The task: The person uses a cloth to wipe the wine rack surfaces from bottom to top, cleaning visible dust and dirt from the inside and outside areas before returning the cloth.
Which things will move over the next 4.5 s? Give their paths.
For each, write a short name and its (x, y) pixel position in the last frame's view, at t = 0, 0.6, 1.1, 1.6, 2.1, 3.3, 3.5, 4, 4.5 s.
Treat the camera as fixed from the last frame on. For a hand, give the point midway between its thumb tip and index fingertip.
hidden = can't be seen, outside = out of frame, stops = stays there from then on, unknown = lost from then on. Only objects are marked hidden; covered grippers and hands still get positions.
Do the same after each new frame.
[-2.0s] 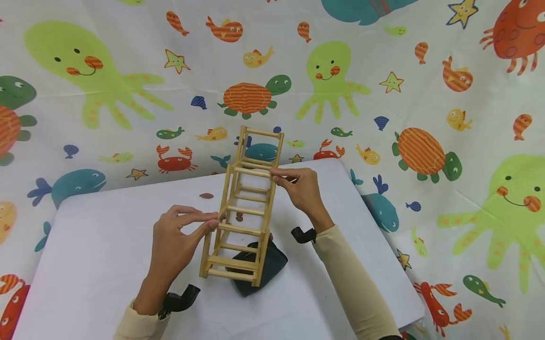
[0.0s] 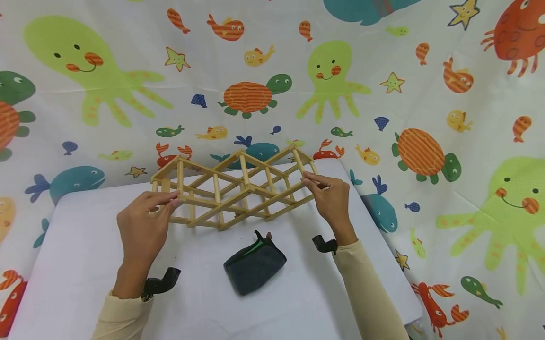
dark green folded cloth: (255, 265) (255, 265) (255, 264) (299, 225) (292, 213) (273, 221) (264, 207) (264, 207) (273, 212)
right hand: (299, 176) (277, 243) (249, 260) (293, 219) (288, 204) (263, 214) (256, 204) (255, 209) (264, 211)

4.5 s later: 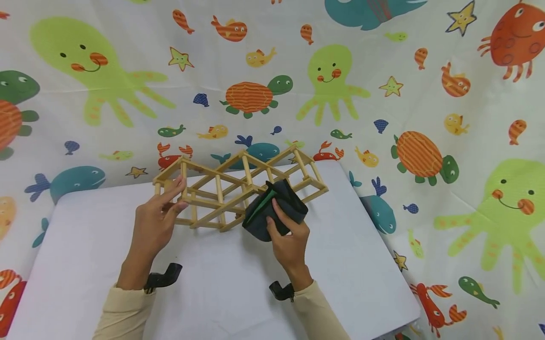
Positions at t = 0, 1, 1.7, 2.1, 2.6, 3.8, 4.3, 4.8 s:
dark green folded cloth: (274, 211) (240, 222) (201, 223) (214, 226) (218, 226) (182, 250) (180, 254) (193, 254)
left hand: (179, 191) (180, 193) (173, 177) (186, 177) (186, 177) (191, 181) stops
right hand: (264, 210) (231, 219) (191, 224) (200, 224) (205, 223) (169, 248) (165, 255) (180, 252)

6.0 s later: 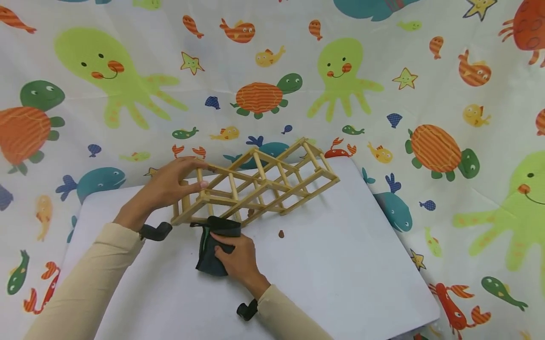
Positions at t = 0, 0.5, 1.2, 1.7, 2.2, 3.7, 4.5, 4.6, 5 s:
dark green folded cloth: (218, 246) (220, 246) (256, 225) (269, 226) hidden (236, 239) (268, 231) (284, 222) (287, 214)
right hand: (211, 237) (211, 238) (247, 222) (261, 222) unknown

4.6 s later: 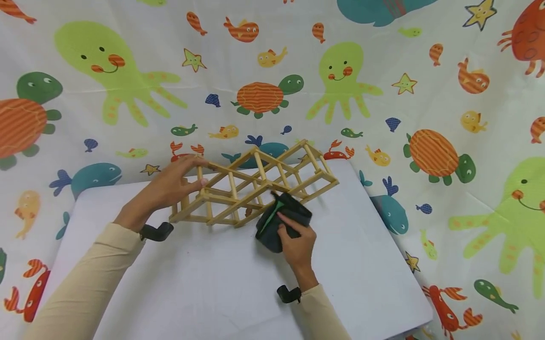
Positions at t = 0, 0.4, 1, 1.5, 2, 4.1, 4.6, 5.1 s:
dark green folded cloth: (283, 222) (286, 214) (271, 231) (282, 225) (292, 224) (339, 204) (303, 221) (287, 223)
right hand: (275, 219) (279, 208) (266, 224) (274, 219) (285, 218) (335, 198) (301, 211) (284, 214)

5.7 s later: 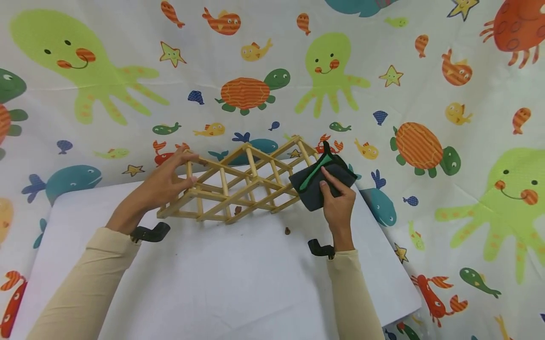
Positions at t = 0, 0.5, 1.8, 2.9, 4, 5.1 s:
wooden lattice wine rack: (244, 183) (245, 184) (241, 184) (231, 190) (227, 186) (226, 187)
dark green folded cloth: (322, 180) (333, 178) (334, 177) (315, 158) (318, 142) (271, 140)
left hand: (193, 170) (193, 169) (186, 167) (174, 175) stops
right hand: (322, 175) (328, 171) (328, 170) (304, 155) (307, 140) (261, 145)

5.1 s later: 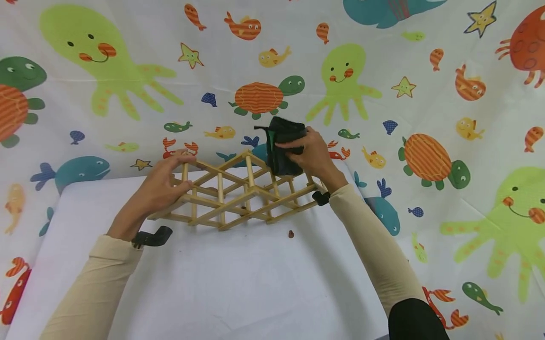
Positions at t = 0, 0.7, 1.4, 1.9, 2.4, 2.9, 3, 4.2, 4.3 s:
dark green folded cloth: (285, 145) (289, 147) (272, 165) (270, 167) (270, 167) (246, 137) (238, 142) (237, 135) (236, 140)
right hand: (275, 150) (280, 149) (264, 162) (262, 165) (264, 163) (237, 140) (230, 146) (225, 139) (223, 142)

